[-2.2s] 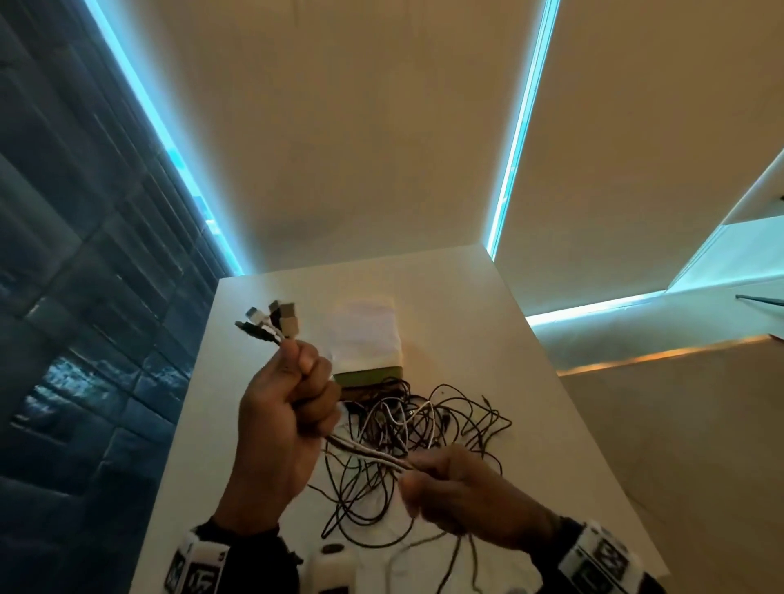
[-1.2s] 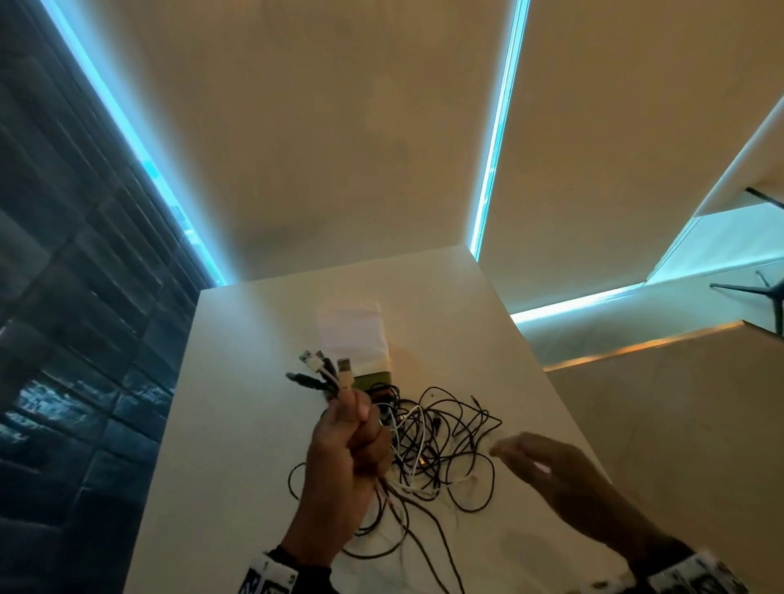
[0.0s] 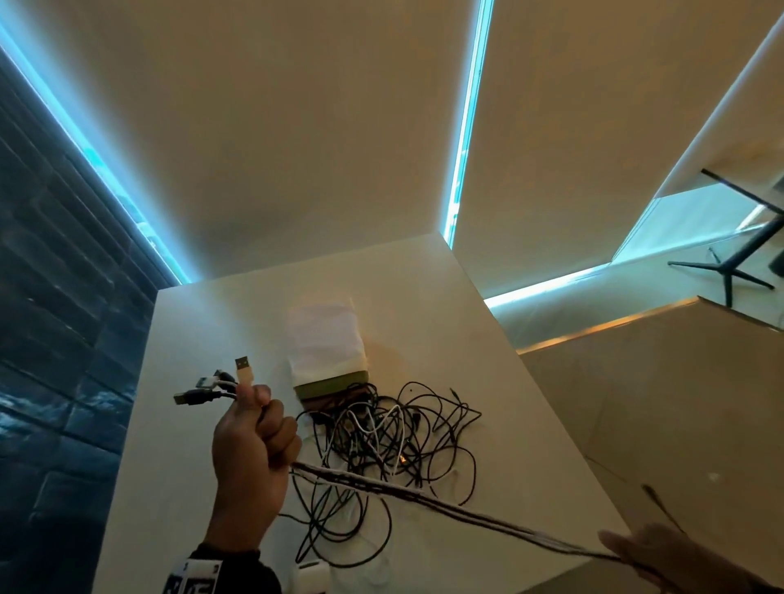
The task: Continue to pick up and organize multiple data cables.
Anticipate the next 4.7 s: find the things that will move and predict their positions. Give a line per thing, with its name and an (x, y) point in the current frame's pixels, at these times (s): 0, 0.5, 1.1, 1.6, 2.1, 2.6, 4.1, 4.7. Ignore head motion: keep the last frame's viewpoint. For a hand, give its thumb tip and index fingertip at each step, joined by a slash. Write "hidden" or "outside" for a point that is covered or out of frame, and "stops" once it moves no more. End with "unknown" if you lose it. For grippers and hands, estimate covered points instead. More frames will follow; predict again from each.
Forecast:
bundle of black and white data cables: (304, 470) (285, 439) (299, 434) (297, 437) (310, 425) (315, 387) (245, 426) (242, 405)
thin black data cable: hidden hidden (411, 408) (407, 427) (402, 386) (386, 352) (384, 395) (357, 318)
left hand: (250, 382)/(265, 404) (267, 393)/(287, 417) (282, 391)/(304, 416) (283, 399)/(304, 421) (309, 391)/(326, 415) (331, 371)/(348, 370) (219, 376)/(252, 407) (244, 375)/(280, 389)

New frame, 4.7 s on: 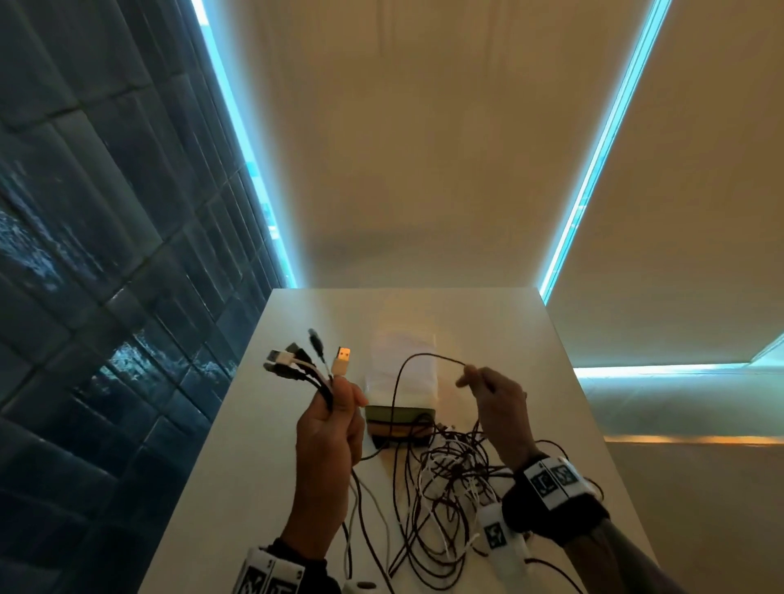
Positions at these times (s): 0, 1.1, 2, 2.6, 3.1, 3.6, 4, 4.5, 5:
bundle of black and white data cables: (331, 410) (346, 409) (378, 408) (358, 403) (327, 405) (403, 416) (398, 474) (345, 482) (403, 499)
thin black data cable: (441, 358) (441, 435) (422, 408) (421, 423) hidden hidden hidden hidden hidden
left hand: (340, 384)/(364, 405) (356, 382)/(378, 406) (393, 388)/(404, 391) (371, 376)/(391, 391) (336, 379)/(364, 378) (414, 397)/(437, 431) (371, 381)/(381, 411) (307, 396)/(315, 418) (389, 437)/(391, 458)
right hand: (469, 369)/(458, 385) (445, 444)/(450, 453) (429, 423)/(419, 429) (432, 435)/(430, 445) unknown

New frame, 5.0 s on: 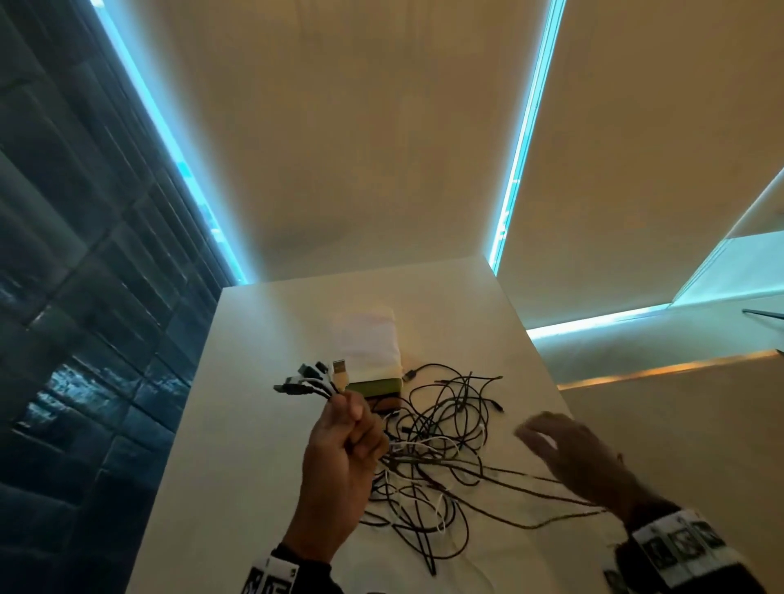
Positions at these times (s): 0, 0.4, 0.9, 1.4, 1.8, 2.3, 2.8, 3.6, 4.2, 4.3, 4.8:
bundle of black and white data cables: (374, 453) (365, 456) (368, 476) (418, 465) (419, 451) (415, 422) (420, 367) (369, 377) (385, 377) (396, 376) (427, 380)
white data cable: (429, 490) (429, 490) (429, 490) (429, 490) (482, 415) (507, 350) (469, 307) (485, 317) (530, 311) hidden hidden
left hand: (354, 401)/(358, 419) (322, 395)/(340, 414) (325, 415)/(335, 433) (404, 407)/(416, 429) (405, 405)/(419, 427) (415, 384)/(432, 405) (436, 364)/(456, 371) (360, 354)/(379, 369) (365, 343)/(383, 360) (381, 340)/(398, 359) (395, 314)/(398, 350)
right hand: (513, 420)/(509, 433) (382, 457)/(384, 483) (549, 459)/(556, 488) (544, 472)/(544, 478) (478, 477)/(484, 469) (492, 422)/(499, 427) (437, 365)/(443, 368) (494, 378)/(494, 385) (551, 420)/(557, 429) (552, 411)/(545, 413) (485, 390)/(491, 427)

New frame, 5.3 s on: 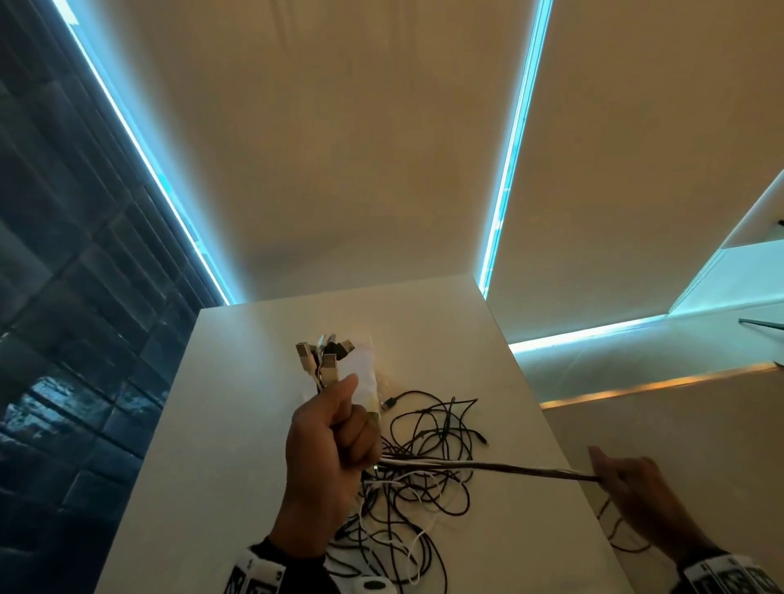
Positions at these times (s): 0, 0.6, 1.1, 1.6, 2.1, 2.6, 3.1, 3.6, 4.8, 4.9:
bundle of black and white data cables: (386, 463) (363, 472) (336, 453) (346, 424) (373, 398) (362, 392) (341, 387) (317, 399) (273, 422) (266, 424)
thick black USB cable: (426, 394) (426, 394) (409, 390) (428, 340) (401, 412) (399, 417) (415, 421) (402, 358) (365, 423) (368, 422)
left hand: (355, 388)/(330, 430) (355, 420)/(344, 462) (335, 422)/(330, 461) (361, 400)/(359, 406) (390, 376)/(403, 380) (365, 387)/(399, 413) (356, 378)/(379, 412) (327, 385)/(347, 419) (282, 399)/(312, 416) (273, 401)/(305, 414)
right hand: (588, 450)/(624, 493) (469, 381)/(480, 392) (412, 385)/(416, 382) (430, 349)/(426, 352) (408, 426)/(413, 422) (406, 427)/(403, 429) (429, 418)/(427, 421) (414, 388)/(406, 401) (402, 432)/(402, 436) (405, 430)/(406, 437)

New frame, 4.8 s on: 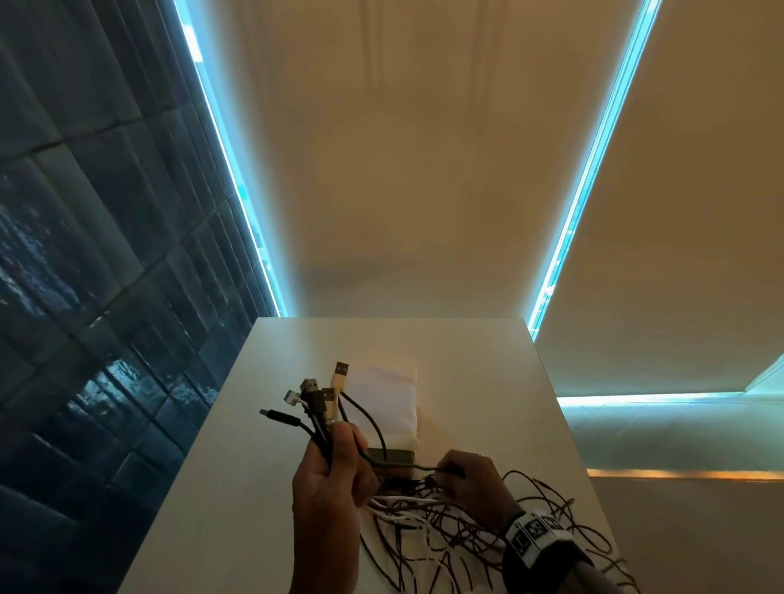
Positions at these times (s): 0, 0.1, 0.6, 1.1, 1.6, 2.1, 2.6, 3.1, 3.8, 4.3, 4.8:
bundle of black and white data cables: (328, 451) (321, 451) (348, 455) (369, 456) (344, 445) (328, 447) (362, 462) (379, 461) (421, 443) (455, 453) (424, 509)
thick black USB cable: (410, 465) (412, 464) (452, 436) (453, 433) (446, 431) (428, 425) (436, 427) (451, 438) hidden hidden hidden
left hand: (340, 430)/(365, 451) (331, 430)/(358, 448) (369, 435)/(375, 438) (389, 446)/(400, 431) (368, 425)/(381, 442) (342, 438)/(363, 444) (379, 447)/(378, 428) (404, 454)/(414, 456) (437, 424)/(436, 460) (443, 399)/(463, 440) (391, 428)/(385, 467)
right hand: (440, 478)/(440, 483) (443, 476)/(444, 484) (416, 442)/(407, 451) (392, 456)/(387, 465) (425, 486)/(424, 500) (438, 466)/(432, 483) (437, 453)/(421, 458) (415, 496)/(406, 503) (674, 551)/(676, 550) (480, 517)/(510, 538) (625, 530)/(638, 573)

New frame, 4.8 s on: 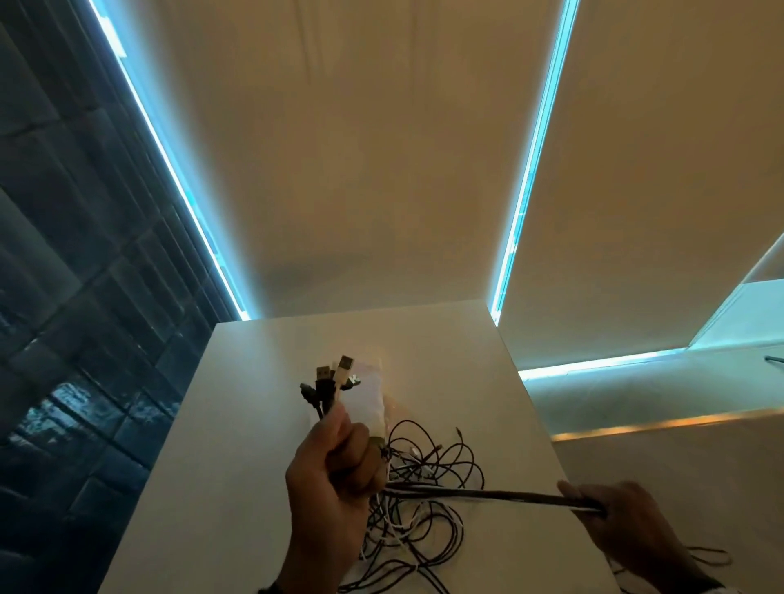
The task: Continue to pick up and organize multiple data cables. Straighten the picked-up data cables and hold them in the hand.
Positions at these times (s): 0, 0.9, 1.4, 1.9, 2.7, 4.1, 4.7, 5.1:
bundle of black and white data cables: (386, 487) (379, 473) (352, 491) (316, 527) (268, 560) (307, 496) (291, 505) (251, 508)
black data cable: hidden hidden hidden hidden (334, 536) (333, 486) (341, 503) (350, 498)
left hand: (343, 414)/(339, 451) (360, 408)/(360, 451) (307, 417)/(304, 458) (318, 481)/(308, 520) (277, 517)/(266, 557) (323, 469)/(344, 471) (269, 456)/(301, 495) (232, 455)/(256, 507)
right hand: (573, 480)/(589, 518) (406, 494)/(399, 513) (482, 551)/(517, 564) (658, 489)/(665, 498) (329, 531)/(341, 511) (329, 487)/(329, 486) (352, 510)/(354, 507) (399, 479)/(403, 482)

